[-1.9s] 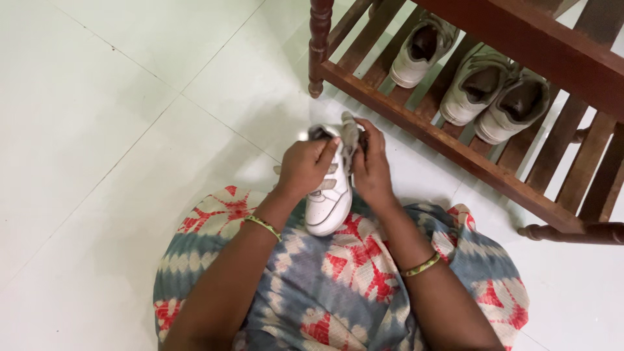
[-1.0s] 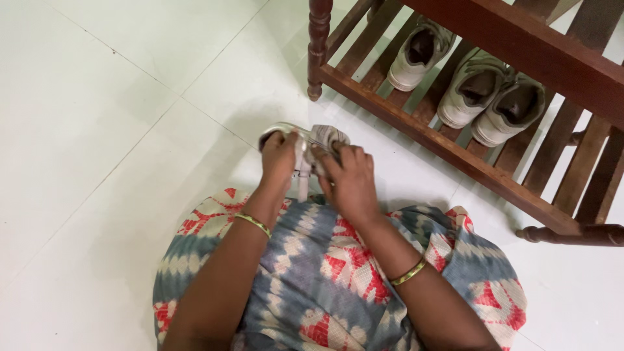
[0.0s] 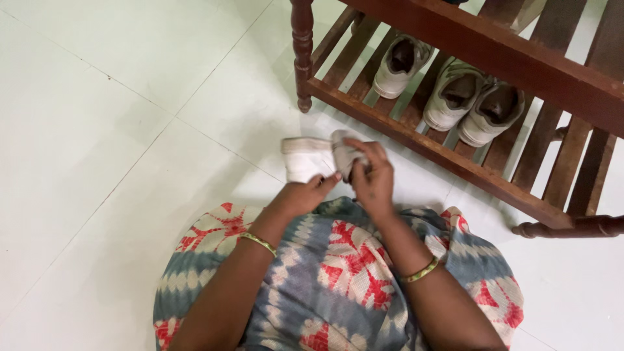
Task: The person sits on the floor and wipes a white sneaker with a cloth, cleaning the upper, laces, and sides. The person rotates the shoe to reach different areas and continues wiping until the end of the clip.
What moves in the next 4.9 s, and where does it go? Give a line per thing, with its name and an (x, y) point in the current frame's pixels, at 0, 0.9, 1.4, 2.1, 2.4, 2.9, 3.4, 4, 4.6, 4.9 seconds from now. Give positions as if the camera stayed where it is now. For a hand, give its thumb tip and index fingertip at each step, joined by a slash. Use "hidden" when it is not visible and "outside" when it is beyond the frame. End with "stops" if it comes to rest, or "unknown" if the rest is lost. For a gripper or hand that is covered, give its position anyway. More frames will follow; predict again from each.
white sneaker with straps: (312, 161) (298, 154) (292, 149) (309, 137) (301, 148) (297, 155) (298, 155) (298, 155) (325, 166) (336, 176)
grey cloth: (346, 153) (329, 141) (330, 137) (340, 160) (356, 145) (327, 153) (324, 149) (343, 154) (366, 169) (381, 190)
left hand: (335, 185)/(328, 181) (312, 164)/(308, 174) (303, 154)/(306, 160) (283, 136)/(290, 138) (302, 148)/(302, 163) (316, 177)/(318, 171) (316, 169)/(311, 175) (282, 144)/(288, 147) (311, 169)/(313, 165) (310, 191)/(307, 173)
right hand: (359, 162)/(347, 140) (337, 163)/(328, 138) (341, 163)/(329, 136) (340, 170)/(340, 154) (357, 166)/(357, 140) (337, 169)/(326, 144) (334, 175)/(319, 142) (328, 171)/(339, 135) (352, 158)/(354, 149) (363, 162)/(358, 159)

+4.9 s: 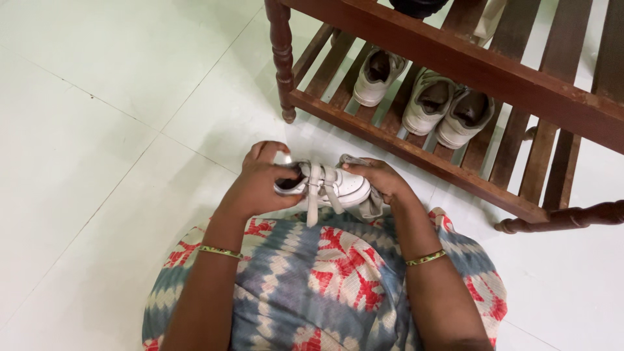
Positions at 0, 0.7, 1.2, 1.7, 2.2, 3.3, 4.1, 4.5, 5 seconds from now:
white sneaker with straps: (322, 183) (313, 179) (309, 160) (299, 136) (309, 149) (299, 181) (283, 169) (312, 169) (278, 167)
grey cloth: (367, 195) (348, 160) (345, 135) (309, 163) (321, 154) (308, 167) (297, 154) (325, 153) (297, 155)
left hand: (296, 199)/(293, 182) (297, 193)/(286, 175) (307, 173)/(285, 166) (292, 161)/(279, 154) (307, 163)/(288, 162) (290, 165)/(298, 168) (256, 153)/(278, 150) (290, 161)/(313, 162) (250, 154)/(277, 149)
right hand: (348, 168)/(343, 166) (350, 174)/(341, 157) (331, 162)/(340, 130) (295, 185)/(304, 157) (311, 174)/(316, 152) (311, 180)/(312, 160) (300, 188)/(287, 158) (327, 159)/(327, 147) (303, 187)/(291, 159)

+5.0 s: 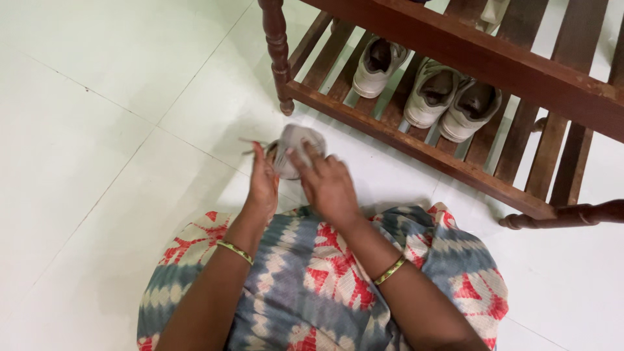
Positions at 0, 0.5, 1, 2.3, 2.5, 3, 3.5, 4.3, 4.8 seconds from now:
white sneaker with straps: (280, 159) (283, 162) (317, 186) (298, 160) (299, 159) (292, 158) (305, 172) (281, 160) (291, 155)
grey cloth: (299, 147) (297, 151) (337, 162) (334, 152) (338, 150) (331, 149) (314, 159) (329, 151) (324, 148)
left hand: (251, 146)/(279, 140) (259, 148)/(283, 145) (315, 174)/(299, 187) (289, 161)/(297, 156) (284, 159)/(290, 156) (287, 165)/(292, 142) (314, 184)/(325, 176) (271, 157)/(276, 147) (301, 165)/(304, 163)
right hand: (305, 180)/(292, 151) (297, 184)/(292, 154) (340, 154)/(333, 148) (327, 175)/(323, 150) (328, 171)/(327, 149) (324, 170)/(321, 141) (320, 161)/(310, 148) (310, 180)/(302, 150) (329, 163)/(321, 142)

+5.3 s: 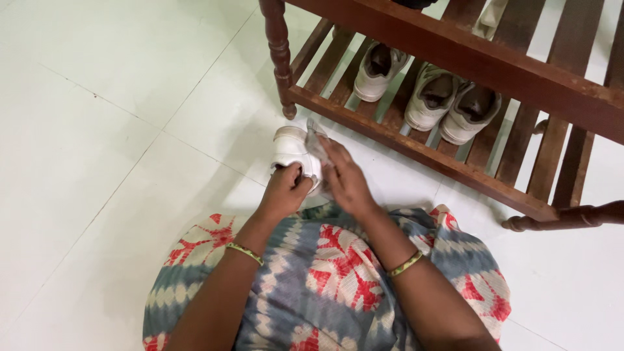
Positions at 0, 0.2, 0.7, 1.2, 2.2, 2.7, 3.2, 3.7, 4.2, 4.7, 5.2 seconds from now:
white sneaker with straps: (294, 156) (277, 150) (273, 156) (294, 171) (298, 180) (296, 178) (289, 175) (282, 160) (288, 166) (287, 153) (296, 167)
grey cloth: (318, 143) (312, 148) (303, 144) (324, 161) (338, 163) (310, 164) (297, 159) (289, 158) (298, 170) (296, 166) (315, 156)
left hand: (309, 180)/(305, 179) (297, 174)/(299, 163) (266, 154)/(264, 158) (283, 150)/(282, 163) (290, 165)/(288, 165) (275, 148)/(291, 160) (269, 145)/(289, 151) (261, 138)/(292, 142) (263, 137)/(296, 146) (254, 137)/(283, 138) (266, 138)/(290, 150)
right hand: (325, 164)/(317, 134) (314, 179)/(299, 151) (312, 177)/(303, 151) (315, 170)/(322, 147) (332, 165)/(337, 157) (307, 184)/(311, 173) (307, 189)/(300, 157) (289, 180)/(287, 158) (306, 174)/(300, 145) (304, 172)/(299, 146) (311, 165)/(312, 144)

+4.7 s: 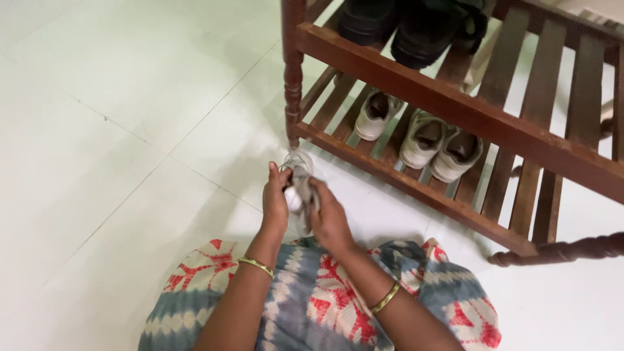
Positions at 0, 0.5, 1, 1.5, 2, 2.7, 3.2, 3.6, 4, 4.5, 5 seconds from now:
white sneaker with straps: (295, 183) (303, 198) (310, 210) (303, 204) (296, 198) (324, 193) (302, 191) (312, 189) (306, 180) (324, 199) (311, 188)
grey cloth: (306, 198) (324, 190) (336, 196) (323, 204) (309, 196) (371, 186) (322, 182) (347, 179) (323, 191) (372, 212) (337, 188)
left hand: (270, 165)/(293, 169) (281, 167)/(298, 181) (313, 187)/(314, 196) (293, 166)/(302, 181) (286, 161)/(305, 180) (303, 211)/(301, 174) (309, 211)/(299, 190) (309, 208)/(295, 187) (306, 202)/(290, 177) (302, 223)/(301, 180) (319, 196)/(293, 174)
right hand: (313, 204)/(312, 180) (320, 198)/(323, 180) (337, 203)/(334, 187) (322, 200)/(320, 182) (309, 225)/(308, 182) (353, 196)/(358, 168) (313, 196)/(324, 173) (334, 185)/(353, 169) (316, 203)/(327, 180) (363, 180)/(352, 182) (321, 197)/(333, 175)

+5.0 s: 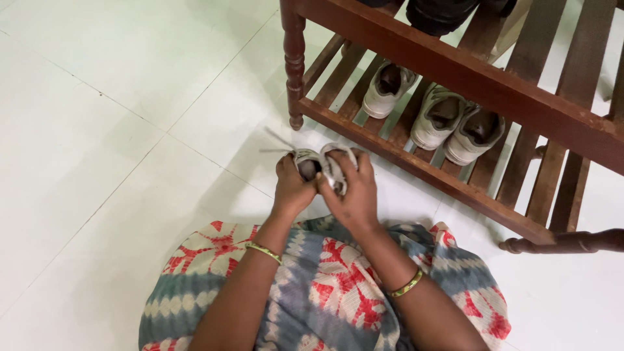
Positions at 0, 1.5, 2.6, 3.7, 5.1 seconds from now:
white sneaker with straps: (310, 168) (308, 161) (317, 158) (311, 167) (326, 184)
grey cloth: (336, 166) (332, 164) (348, 160) (328, 160) (350, 150)
left hand: (320, 176)/(292, 155) (306, 164)/(295, 168) (320, 171)/(296, 165) (294, 173)/(294, 148) (307, 178)/(326, 158)
right hand: (320, 176)/(332, 152) (320, 183)/(330, 152) (335, 172)/(348, 147) (327, 172)/(324, 159) (356, 174)/(350, 135)

